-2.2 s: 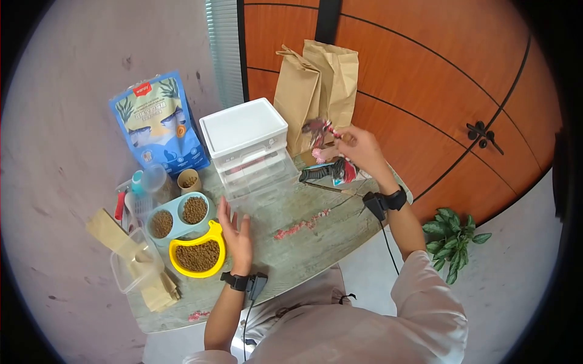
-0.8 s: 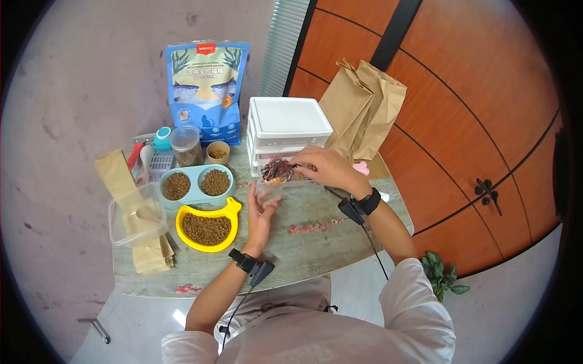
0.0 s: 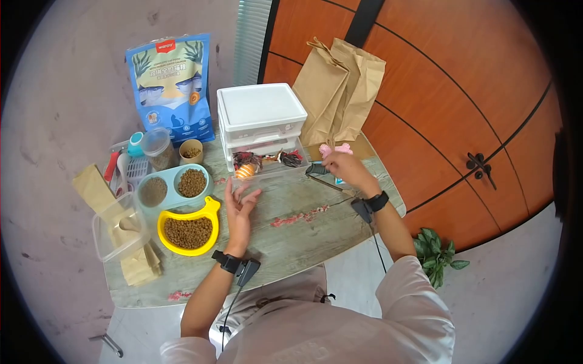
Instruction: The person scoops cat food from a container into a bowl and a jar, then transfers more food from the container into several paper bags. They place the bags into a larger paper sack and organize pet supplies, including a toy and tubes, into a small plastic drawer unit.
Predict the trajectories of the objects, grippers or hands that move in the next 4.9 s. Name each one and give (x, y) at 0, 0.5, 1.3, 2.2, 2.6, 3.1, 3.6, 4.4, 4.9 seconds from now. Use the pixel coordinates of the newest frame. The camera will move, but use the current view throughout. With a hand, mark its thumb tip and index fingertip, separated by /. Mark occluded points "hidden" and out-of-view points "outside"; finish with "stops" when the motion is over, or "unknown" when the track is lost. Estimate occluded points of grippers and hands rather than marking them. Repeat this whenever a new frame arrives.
dark grey coiled rope: (317, 168) (312, 169) (272, 147) (269, 157) stops
tan twine bundle: (331, 146) (331, 146) (331, 146) (334, 148) (335, 149) (336, 120) (264, 155) (281, 150) (281, 150)
right hand: (328, 165)/(325, 162) (319, 170)/(318, 161) (285, 152)/(280, 129) (306, 148)/(303, 144) (328, 158)/(334, 150) (337, 133)/(342, 117) (295, 164)/(291, 156) (306, 175)/(304, 168) (327, 187)/(327, 181)

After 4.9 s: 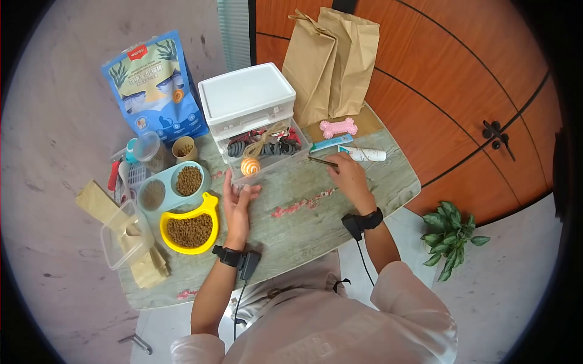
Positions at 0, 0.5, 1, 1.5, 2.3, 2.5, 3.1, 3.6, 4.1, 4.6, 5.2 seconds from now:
thin brown stick: (322, 162) (310, 191) (270, 145) (270, 136) (256, 142) (259, 142) (263, 137) (267, 133) stops
toothbrush in blue-green packet: (332, 142) (332, 142) (332, 142) (332, 142) (332, 142) (332, 142) (332, 142) (332, 142) (332, 155) stops
left hand: (247, 187)/(232, 170) (243, 185)/(231, 170) (243, 185)/(232, 170) (244, 185)/(233, 171) (244, 185)/(234, 171) (244, 185)/(234, 171) (245, 185)/(235, 171) (244, 185)/(238, 172) (243, 185)/(237, 172) (244, 185)/(237, 172) (238, 177)/(205, 154)
right hand: (329, 169)/(329, 162) (323, 193)/(323, 187) (287, 147)/(286, 140) (291, 144)/(289, 137) (262, 152)/(261, 135) (263, 150)/(266, 134) (250, 164)/(244, 149) (333, 140)/(327, 131) (312, 164)/(307, 160) (347, 149)/(347, 140) (294, 158)/(297, 116)

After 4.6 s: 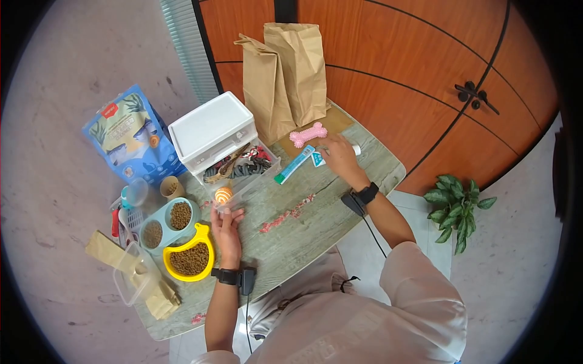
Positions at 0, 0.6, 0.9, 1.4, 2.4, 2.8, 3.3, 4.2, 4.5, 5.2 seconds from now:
toothbrush in blue-green packet: (294, 165) (294, 165) (294, 165) (294, 165) (294, 165) (294, 165) (289, 169) (262, 217) (232, 151) (233, 177)
clear plastic drawer: (241, 175) (237, 173) (232, 165) (229, 166) (231, 172) (232, 174) (232, 174) hidden hidden hidden
clear plastic drawer: (221, 150) (221, 150) (221, 150) (221, 150) (231, 164) stops
left hand: (227, 210)/(219, 199) (221, 203)/(188, 189) (215, 189)/(192, 170) (207, 176)/(198, 177) (205, 183)/(193, 174) (227, 205)/(223, 192) (237, 209)/(229, 189) (235, 215)/(226, 188) (234, 214)/(227, 187) (234, 215)/(224, 191)
right hand: (318, 153)/(316, 144) (266, 174)/(262, 135) (257, 161)/(254, 129) (254, 148)/(260, 134) (238, 184)/(236, 178) (250, 188)/(244, 184) (296, 178)/(286, 168) (270, 209)/(256, 201) (242, 160)/(228, 148) (324, 157)/(317, 144)

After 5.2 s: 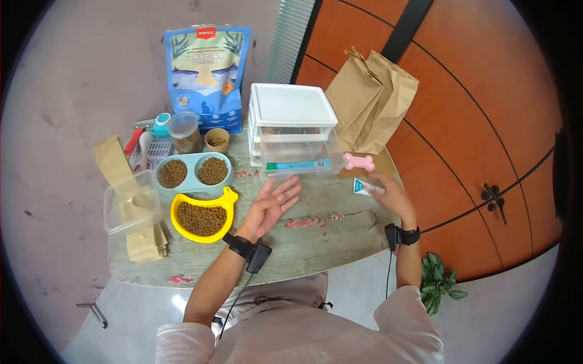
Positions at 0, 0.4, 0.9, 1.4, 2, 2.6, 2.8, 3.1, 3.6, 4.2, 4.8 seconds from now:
white toothpaste tube: (368, 187) (366, 189) (363, 192) (384, 182) (402, 175) (298, 150) (296, 153) (298, 148) stops
pink bone toy: (359, 162) (359, 162) (359, 162) (359, 162) (359, 162) (359, 162) (359, 162) (357, 163) (356, 164) (378, 137) (301, 136)
right hand: (373, 188)/(372, 175) (375, 198)/(374, 181) (372, 204)/(372, 180) (397, 191)/(396, 174) (413, 175)/(407, 165) (318, 151)/(313, 135) (328, 148)/(322, 139) (371, 160)/(368, 152) (364, 171)/(365, 159) (383, 150)/(387, 137) (319, 144)/(322, 127)

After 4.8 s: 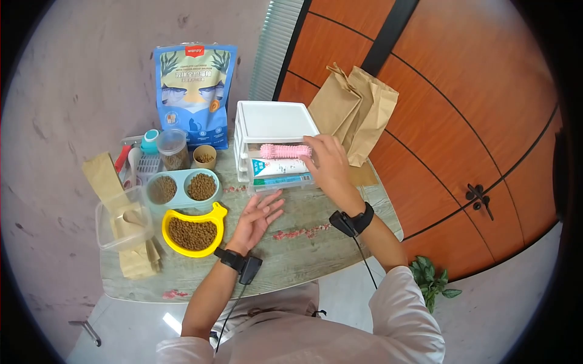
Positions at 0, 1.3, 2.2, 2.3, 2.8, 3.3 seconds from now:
pink bone toy: (286, 151) (296, 145) stops
clear plastic drawer: (283, 167) (283, 167) (285, 158) (284, 158) stops
left hand: (267, 209)/(268, 189) (257, 213)/(252, 199) (262, 185)/(240, 139) (259, 184)/(239, 140) (256, 179)/(237, 139) (256, 168)/(238, 140)
right hand: (304, 158)/(306, 142) (334, 181)/(344, 155) (306, 170)/(316, 137) (305, 170)/(316, 137) (308, 175)/(317, 138) (305, 165)/(315, 134)

